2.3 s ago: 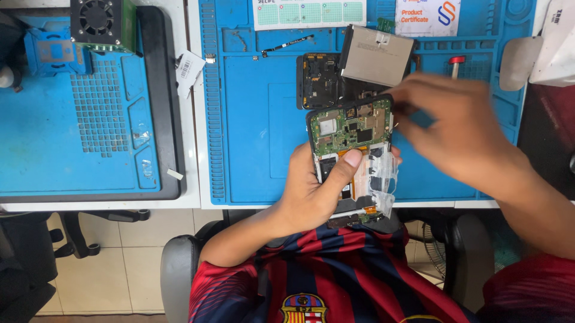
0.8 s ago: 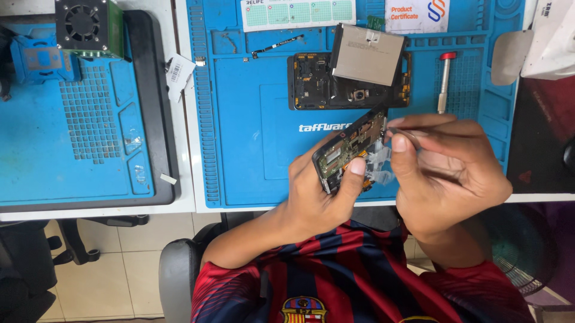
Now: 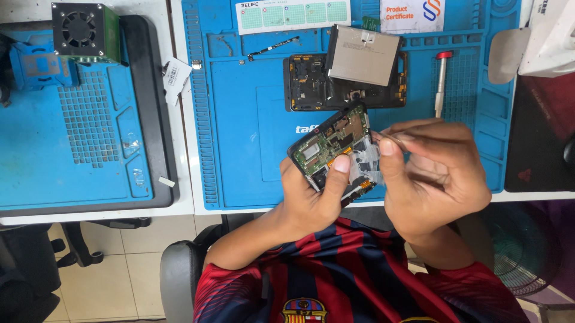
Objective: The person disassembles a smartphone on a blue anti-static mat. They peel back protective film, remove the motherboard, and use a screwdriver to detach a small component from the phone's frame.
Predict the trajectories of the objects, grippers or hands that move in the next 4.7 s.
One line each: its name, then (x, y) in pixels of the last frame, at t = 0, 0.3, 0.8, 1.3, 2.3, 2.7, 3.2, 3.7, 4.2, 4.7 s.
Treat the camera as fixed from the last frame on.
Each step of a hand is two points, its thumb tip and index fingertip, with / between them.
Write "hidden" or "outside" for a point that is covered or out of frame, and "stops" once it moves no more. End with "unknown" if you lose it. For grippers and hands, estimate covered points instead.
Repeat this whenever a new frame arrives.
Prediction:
smartphone frame with orange flex cables: (340, 157) (339, 158) (345, 160) (341, 160) (353, 145) (352, 145) (356, 138) (354, 135) (343, 122) (344, 120)
green motherboard: (331, 142) (335, 145) (346, 158) (336, 151) (358, 134) (358, 134) (353, 133) (352, 130) (344, 118) (344, 115)
thin metal pry pick: (387, 138) (384, 139) (381, 144) (386, 137) (342, 163) (339, 157) (338, 173) (319, 178) (315, 169) (335, 149)
left hand: (343, 158)/(348, 143) (347, 161)/(352, 140) (356, 162)/(354, 136) (349, 163)/(350, 143) (359, 163)/(358, 151) (366, 166)/(359, 155) (363, 155)/(355, 122) (366, 162)/(360, 132) (355, 147)/(351, 124) (354, 147)/(344, 120)
right hand: (384, 140)/(406, 136) (377, 138)/(400, 139) (372, 141)/(394, 149) (383, 139)/(404, 138) (341, 163)/(359, 146) (336, 161)/(352, 145) (333, 175)/(345, 167) (305, 184)/(329, 167) (300, 176)/(324, 155) (328, 150)/(346, 143)

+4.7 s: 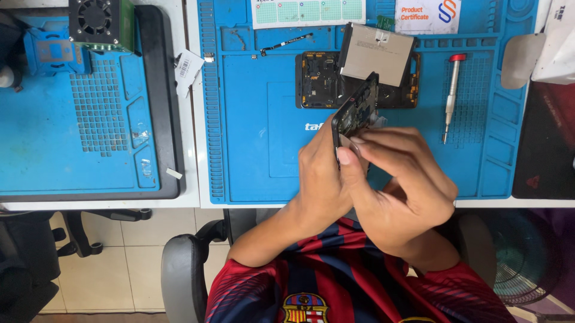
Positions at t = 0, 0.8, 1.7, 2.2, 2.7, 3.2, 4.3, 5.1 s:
smartphone frame with orange flex cables: (357, 117) (364, 117) (365, 116) (365, 131) (365, 136) (365, 140) (362, 154) (354, 153)
green motherboard: (357, 111) (364, 114) (366, 109) (368, 114) (377, 120) (378, 134) (474, 115) (454, 99)
thin metal pry pick: (349, 144) (354, 152) (355, 141) (373, 128) (374, 152) hidden hidden hidden
left hand: (366, 144)/(357, 116) (369, 146)/(364, 116) (368, 142)/(353, 102) (368, 142)/(356, 99) (370, 153)/(362, 99) (370, 151)/(359, 94) (362, 154)/(353, 98) (362, 145)/(361, 113)
right hand: (341, 145)/(361, 138) (346, 149)/(363, 148) (356, 142)/(376, 140) (356, 154)/(358, 128) (361, 156)/(373, 132) (366, 170)/(378, 144) (501, 155)/(505, 105) (520, 101)/(477, 92)

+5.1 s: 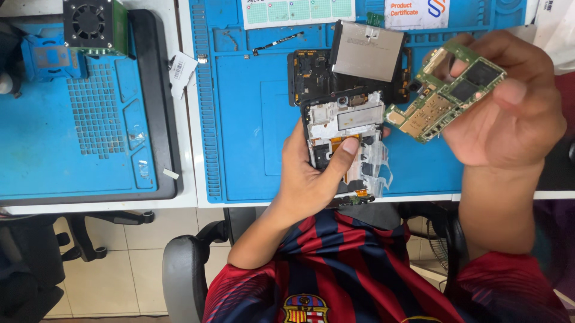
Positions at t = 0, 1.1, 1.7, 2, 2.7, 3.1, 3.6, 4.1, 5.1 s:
smartphone frame with orange flex cables: (347, 148) (347, 146) (335, 148) (336, 147) stops
green motherboard: (445, 92) (432, 87) (396, 81) (394, 86) (404, 72) (397, 75) (409, 69) (401, 89) (378, 91)
left hand: (354, 139)/(353, 108) (345, 172)/(292, 94) (332, 183)/(288, 115) (326, 182)/(280, 120) outside outside (413, 194)/(417, 169) (366, 110)/(385, 95) (354, 82)/(383, 75)
right hand: (509, 91)/(467, 84) (492, 69)/(452, 70) (427, 64)/(427, 56) (426, 66)/(425, 59) (438, 50)/(430, 51) (432, 56)/(426, 51) (438, 65)/(433, 57) (429, 68)/(426, 57) (380, 61)/(369, 55)

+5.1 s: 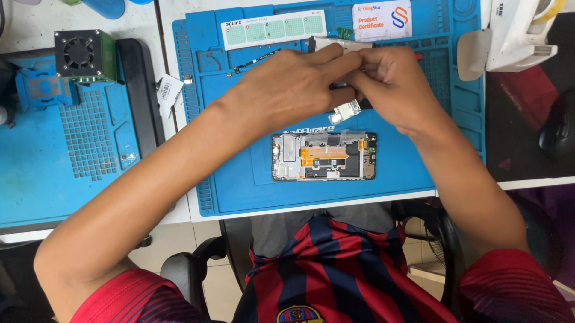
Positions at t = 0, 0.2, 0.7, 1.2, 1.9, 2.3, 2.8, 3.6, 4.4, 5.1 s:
smartphone frame with orange flex cables: (324, 156) (324, 156) (324, 156) (324, 156) (324, 156) (324, 156) (324, 156) (334, 156) (327, 152) (277, 144)
green motherboard: (347, 100) (345, 95) (345, 96) (347, 91) (342, 78) (343, 78) (341, 78) (336, 92) (336, 77) (330, 82)
left hand: (323, 94)/(347, 86) (326, 89)/(342, 85) (324, 86)/(344, 83) (329, 85)/(338, 76) (308, 90)/(314, 78) (284, 110)/(295, 99) (289, 186)/(281, 118) (302, 181)/(295, 115) (310, 181)/(287, 104) (221, 135)/(240, 90)
right hand: (347, 74)/(337, 71) (344, 70)/(333, 70) (345, 70)/(334, 71) (348, 66)/(338, 65) (352, 59)/(348, 57) (355, 60)/(351, 55) (359, 62)/(355, 55) (357, 78)/(352, 70) (353, 64)/(352, 54) (334, 82)/(346, 60)

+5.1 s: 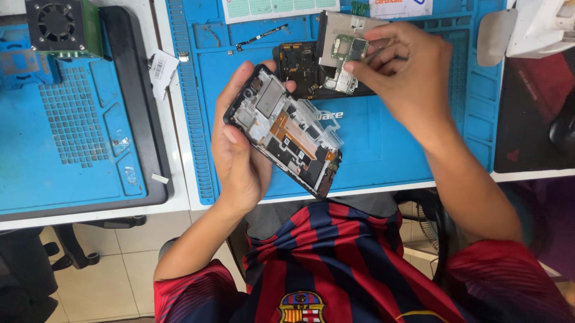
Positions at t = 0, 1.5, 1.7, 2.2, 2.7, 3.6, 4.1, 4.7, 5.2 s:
smartphone frame with orange flex cables: (284, 132) (269, 130) (277, 130) (278, 134) (278, 133) (277, 128) (313, 170) (332, 152) (330, 138)
thin metal pry pick: hidden hidden hidden (397, 277) (426, 126) (450, 0) outside outside outside
left hand: (231, 131)/(249, 74) (198, 109)/(245, 67) (205, 109)/(256, 70) (207, 114)/(261, 75) (209, 110)/(263, 71) (199, 112)/(244, 61) (276, 179)/(281, 115) (315, 170)/(287, 127) (304, 167)/(279, 118)
right hand: (352, 64)/(367, 39) (433, 322)/(372, 241) outside/(341, 309) (471, 304)/(405, 285) (410, 48)/(408, 47) outside/(469, 5) unknown

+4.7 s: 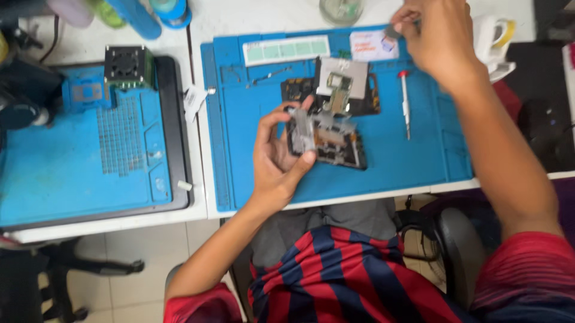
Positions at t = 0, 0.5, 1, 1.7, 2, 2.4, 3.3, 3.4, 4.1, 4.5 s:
smartphone frame with orange flex cables: (326, 139) (323, 125) (311, 121) (286, 119) (290, 119) (294, 108) (273, 110) (277, 108) (274, 139) (275, 140)
silver screwdriver with red cap: (405, 104) (405, 104) (405, 104) (405, 104) (405, 104) (405, 104) (405, 104) (386, 88) (381, 114) (376, 124)
thin metal pry pick: (393, 32) (394, 38) (395, 45) (395, 45) (395, 45) (395, 45) hidden hidden hidden hidden
left hand: (314, 151)/(291, 117) (306, 144)/(285, 111) (275, 126)/(248, 88) (297, 122)/(258, 91) (300, 124)/(270, 98) (305, 130)/(284, 100) (315, 150)/(270, 88) (323, 157)/(279, 90) (332, 161)/(285, 102) (330, 159)/(287, 106)
right hand: (412, 17)/(405, 21) (394, 54)/(392, 46) (352, 122)/(343, 106) (323, 139)/(323, 111) (325, 139)/(326, 113) (331, 129)/(332, 101) (388, 102)/(402, 83) (393, 100)/(398, 87) (378, 122)/(396, 112) (367, 128)/(397, 117)

